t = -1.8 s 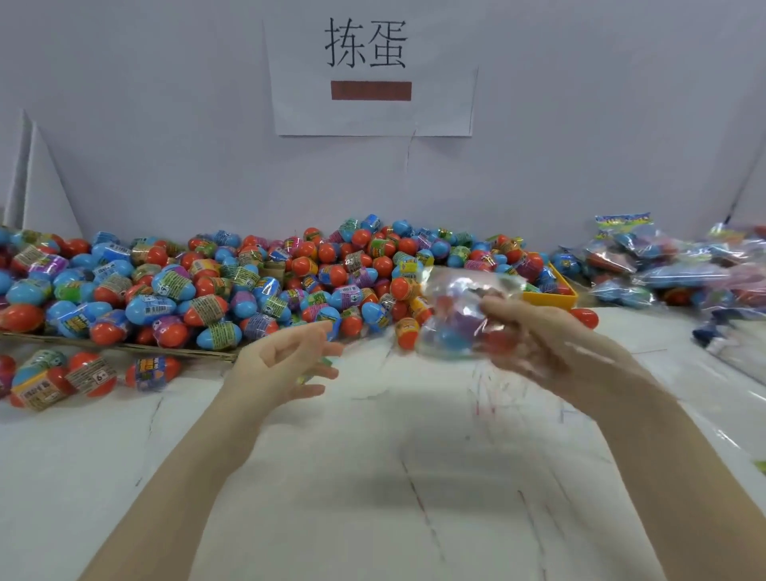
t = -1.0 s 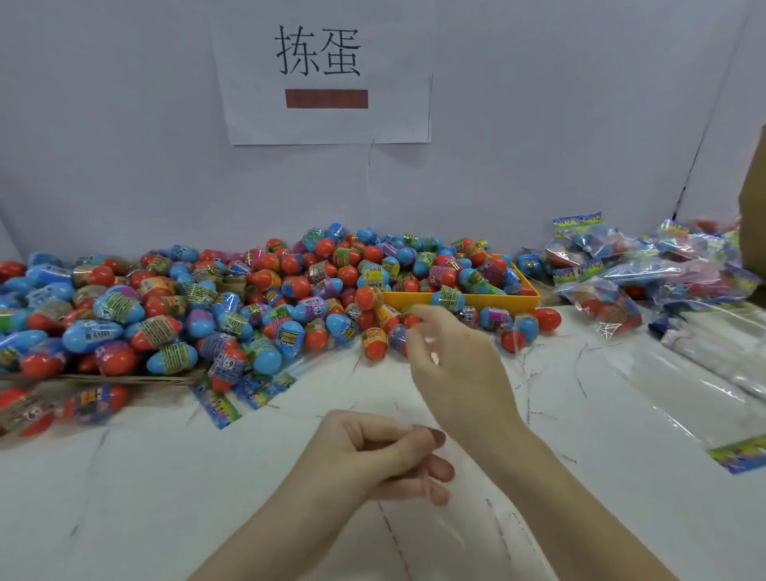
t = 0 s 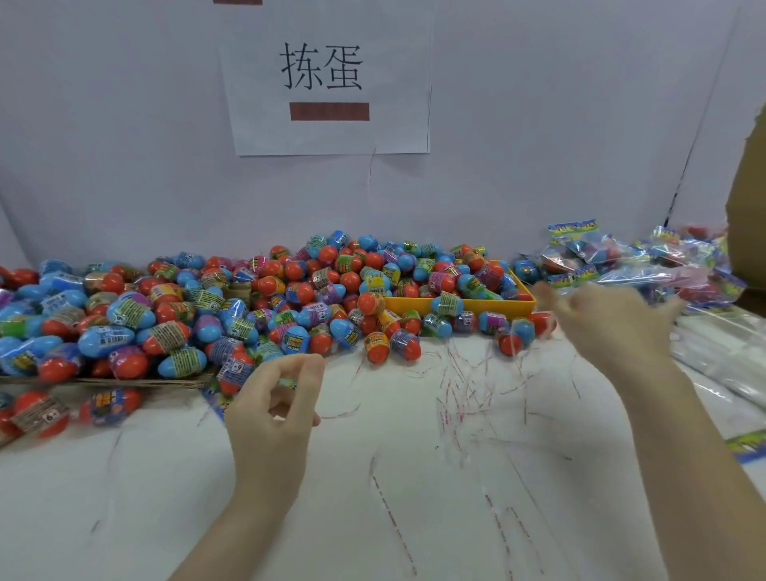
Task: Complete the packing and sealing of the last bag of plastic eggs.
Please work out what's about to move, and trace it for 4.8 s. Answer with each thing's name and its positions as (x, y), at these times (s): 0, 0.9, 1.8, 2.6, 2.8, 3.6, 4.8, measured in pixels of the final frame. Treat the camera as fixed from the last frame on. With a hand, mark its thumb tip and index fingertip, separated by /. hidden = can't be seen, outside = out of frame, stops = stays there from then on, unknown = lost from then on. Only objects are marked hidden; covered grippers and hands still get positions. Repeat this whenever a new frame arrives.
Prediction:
clear bag with colorful header: (720, 407) (719, 398) (398, 391) (351, 431) (346, 421) (355, 413) (319, 462)
red egg with blue barcode label: (406, 345) (406, 345) hidden hidden hidden (417, 316) (368, 342)
left hand: (324, 348)/(322, 366) (298, 353)/(311, 355) (370, 346)/(379, 368) (330, 364)/(345, 372) (331, 368)/(338, 380) (340, 372)/(340, 375) (371, 390)/(375, 359)
right hand: (520, 285)/(540, 318) (665, 395)/(673, 395) (370, 358)/(377, 359) (339, 364)/(340, 369) (336, 357)/(336, 357) (395, 320)/(406, 289) (368, 347)/(350, 325)

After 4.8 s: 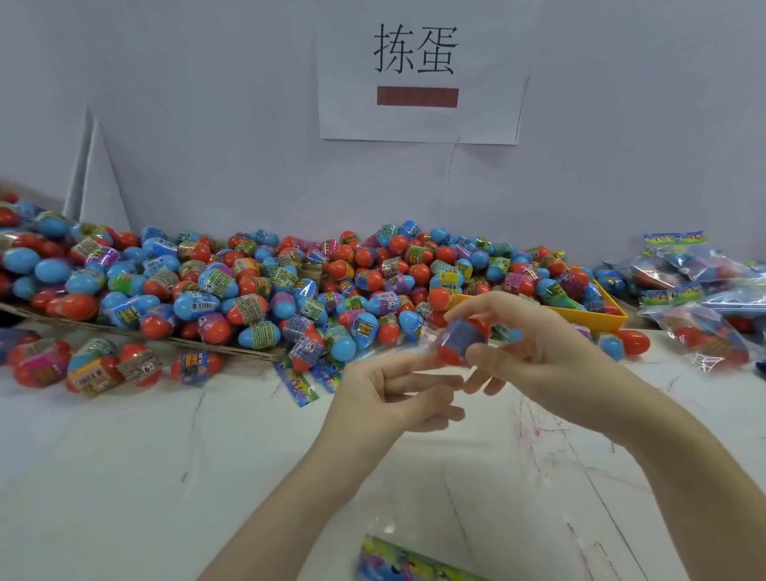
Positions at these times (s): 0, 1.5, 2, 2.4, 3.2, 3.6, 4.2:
clear bag with colorful header: (437, 467) (448, 462) (443, 461) (451, 466) (445, 457) (435, 446) (434, 431)
red egg with blue barcode label: (461, 340) (458, 367) (422, 389) (428, 403) (431, 431) (418, 435) (416, 432)
red egg with orange label: (446, 342) (446, 342) (446, 342) (446, 342) hidden hidden (449, 313)
left hand: (452, 391)/(461, 359) (474, 398)/(470, 346) (465, 394)/(458, 351) (472, 421)/(463, 385) (453, 383)/(463, 389) (440, 383)/(443, 376) (446, 375)/(444, 345)
right hand: (453, 345)/(442, 320) (440, 371)/(435, 345) (418, 372)/(409, 375) (416, 381)/(402, 384) (423, 351)/(405, 359) (432, 348)/(444, 319) (415, 334)/(401, 305)

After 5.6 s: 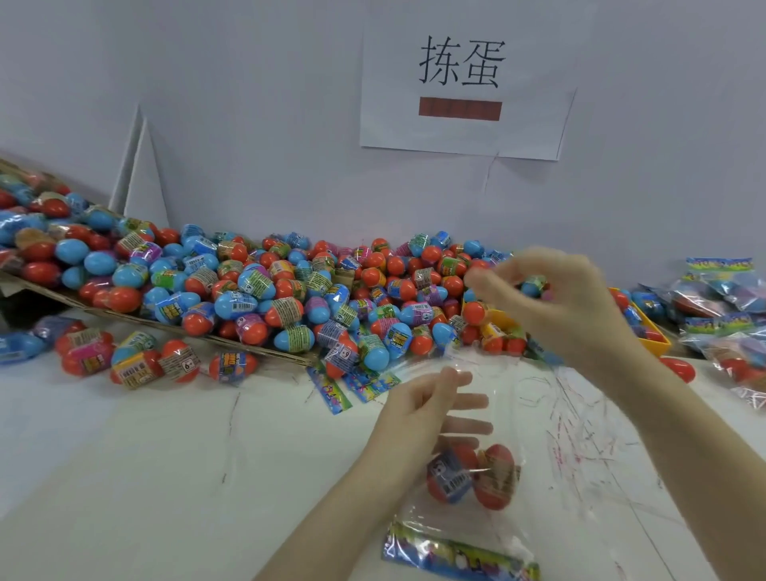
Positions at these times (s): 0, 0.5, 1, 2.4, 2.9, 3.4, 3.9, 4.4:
clear bag with colorful header: (469, 467) (474, 478) (472, 453) hidden (474, 449) (479, 456) (485, 466) (490, 472)
red egg with blue barcode label: (451, 474) (456, 481) (452, 460) hidden (454, 465) (453, 467) (459, 477) (465, 484)
red egg with orange label: (496, 477) (500, 486) (494, 459) hidden (494, 462) (496, 470) (503, 485) (509, 492)
blue egg with green label: (373, 352) (435, 344) (503, 335) hidden (461, 395) (463, 404) (471, 418) (481, 428)
red egg with blue-purple label: (341, 356) (341, 356) (341, 356) hidden (505, 347) (506, 393) (517, 427) (527, 435)
left hand: (459, 363)/(485, 375) (466, 378)/(481, 403) (454, 355)/(482, 360) unknown

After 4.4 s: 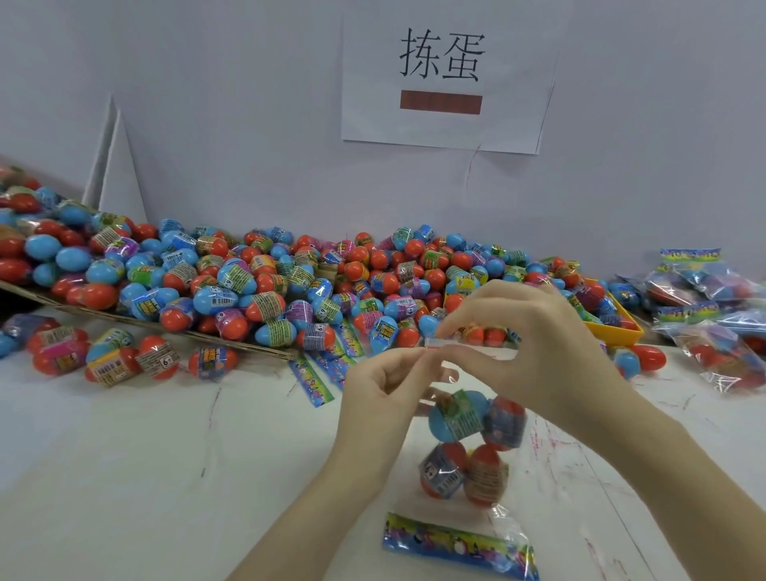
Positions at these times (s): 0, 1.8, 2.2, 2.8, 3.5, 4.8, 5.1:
clear bag with colorful header: (467, 458) (479, 445) hidden hidden (439, 456) (431, 461) (447, 459)
red egg with blue barcode label: (443, 470) (462, 463) hidden hidden (418, 462) (406, 467) (423, 474)
red egg with orange label: (485, 476) (497, 453) hidden hidden (460, 470) (449, 476) (467, 474)
blue egg with green label: (458, 416) (462, 409) hidden hidden (429, 410) (418, 416) (426, 420)
red egg with blue-purple label: (504, 422) (499, 397) hidden hidden (474, 414) (463, 419) (471, 415)
thin adhesive backing strip: (469, 347) (541, 323) hidden hidden hidden hidden hidden
left hand: (437, 350)/(458, 358) (424, 360)/(445, 372) unknown
right hand: (430, 348)/(429, 338) (586, 275)/(576, 291) unknown

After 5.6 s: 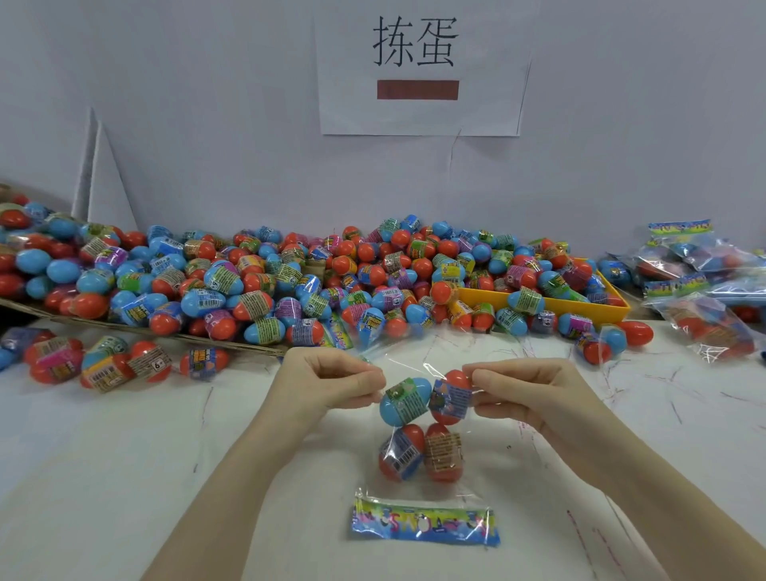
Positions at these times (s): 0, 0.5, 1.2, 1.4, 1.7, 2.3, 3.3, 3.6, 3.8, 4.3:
clear bag with colorful header: (425, 441) (426, 440) (427, 442) (429, 448) (431, 450) (428, 463) (441, 471) (437, 478) (440, 479) (449, 480)
red egg with blue barcode label: (401, 452) (403, 453) (403, 456) (405, 459) (408, 462) (404, 477) (416, 485) (412, 493) (416, 495) (424, 496)
red egg with orange label: (444, 453) (445, 454) (447, 456) (449, 459) (451, 462) (449, 474) (462, 482) (460, 492) (464, 494) (473, 496)
blue egg with green label: (406, 401) (405, 402) (406, 405) (407, 407) (407, 410) (403, 422) (412, 429) (409, 437) (416, 438) (426, 440)
red egg with blue-purple label: (450, 397) (450, 398) (450, 400) (453, 402) (452, 403) (449, 414) (458, 419) (457, 428) (464, 431) (475, 434)
left hand: (382, 382)/(386, 382) (387, 387)/(390, 369) (382, 385)/(385, 391) (384, 392)/(384, 391) (384, 394)/(389, 377) (366, 403)/(375, 398) (446, 404)/(436, 410) (437, 432)/(439, 423) (442, 442)/(450, 425) (442, 387)/(440, 410)
right hand: (469, 378)/(458, 377) (470, 381)/(466, 368) (471, 383)/(469, 371) (473, 387)/(471, 373) (472, 385)/(471, 375) (476, 393)/(473, 391) (496, 399)/(485, 414) (503, 412)/(494, 418) (486, 375)/(462, 344) (454, 447)/(431, 408)

